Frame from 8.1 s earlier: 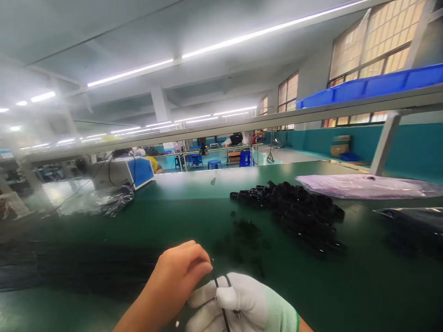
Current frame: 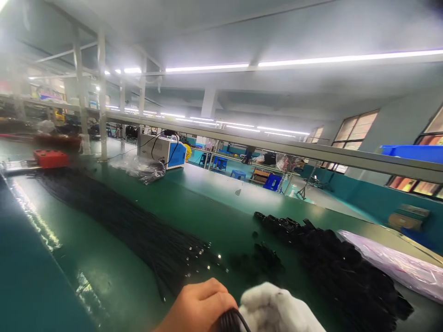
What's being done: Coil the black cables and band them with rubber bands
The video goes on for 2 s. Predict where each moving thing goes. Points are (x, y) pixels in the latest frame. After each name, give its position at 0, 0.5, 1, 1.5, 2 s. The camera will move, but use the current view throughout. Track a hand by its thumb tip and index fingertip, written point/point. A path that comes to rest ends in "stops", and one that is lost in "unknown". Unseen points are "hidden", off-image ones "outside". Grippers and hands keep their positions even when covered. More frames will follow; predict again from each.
left hand: (225, 312)/(237, 321) (215, 303)/(235, 313) (216, 293)/(221, 293) (216, 303)/(219, 291) outside

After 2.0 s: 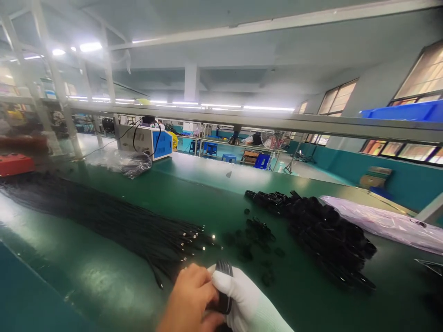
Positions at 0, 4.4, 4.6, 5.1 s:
black cable: (223, 288) (213, 297) (209, 296) (234, 284)
left hand: (210, 314)/(215, 306) (209, 311)/(216, 284) (201, 324)/(207, 301) (203, 302)/(206, 321)
right hand: (217, 274)/(213, 282) (199, 314)/(196, 291) (202, 316)/(198, 276) (215, 298)/(216, 269)

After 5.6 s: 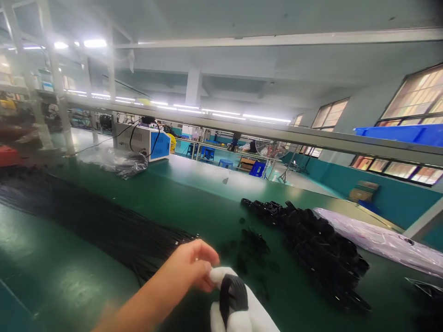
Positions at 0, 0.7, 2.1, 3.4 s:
black cable: (233, 297) (216, 301) (208, 293) (209, 293)
left hand: (213, 271)/(219, 264) (197, 279)/(218, 277) (209, 299)/(203, 295) (197, 270)/(212, 270)
right hand: (228, 309)/(212, 276) (224, 290)/(204, 291) (199, 325)/(198, 281) (217, 297)/(204, 283)

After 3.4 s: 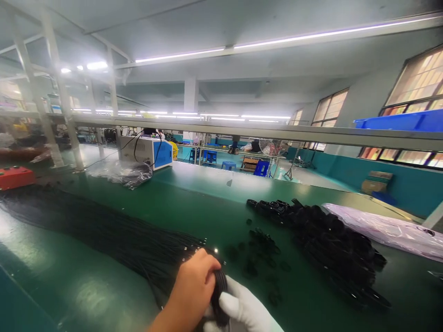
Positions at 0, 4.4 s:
black cable: (219, 295) (274, 224)
left hand: (207, 274)/(221, 273) (272, 225)/(270, 219)
right hand: (227, 298)/(214, 285) (298, 263)/(290, 261)

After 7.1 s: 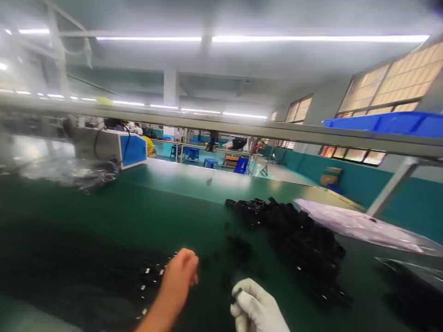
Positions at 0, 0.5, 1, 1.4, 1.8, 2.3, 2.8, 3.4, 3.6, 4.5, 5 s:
black rubber band: (233, 299) (234, 302) (225, 289) (226, 299) (221, 307) (224, 302) (222, 307) (224, 299) (229, 306) (221, 303) (224, 307)
left hand: (203, 262)/(201, 268) (192, 268)/(197, 272) (222, 291)/(220, 298) (220, 300)/(221, 305) (204, 272)/(203, 281) (217, 295)/(226, 301) (218, 298)/(223, 310) (204, 274)/(205, 281) (197, 265)/(193, 269) (212, 301)/(214, 307) (214, 299)/(221, 307)

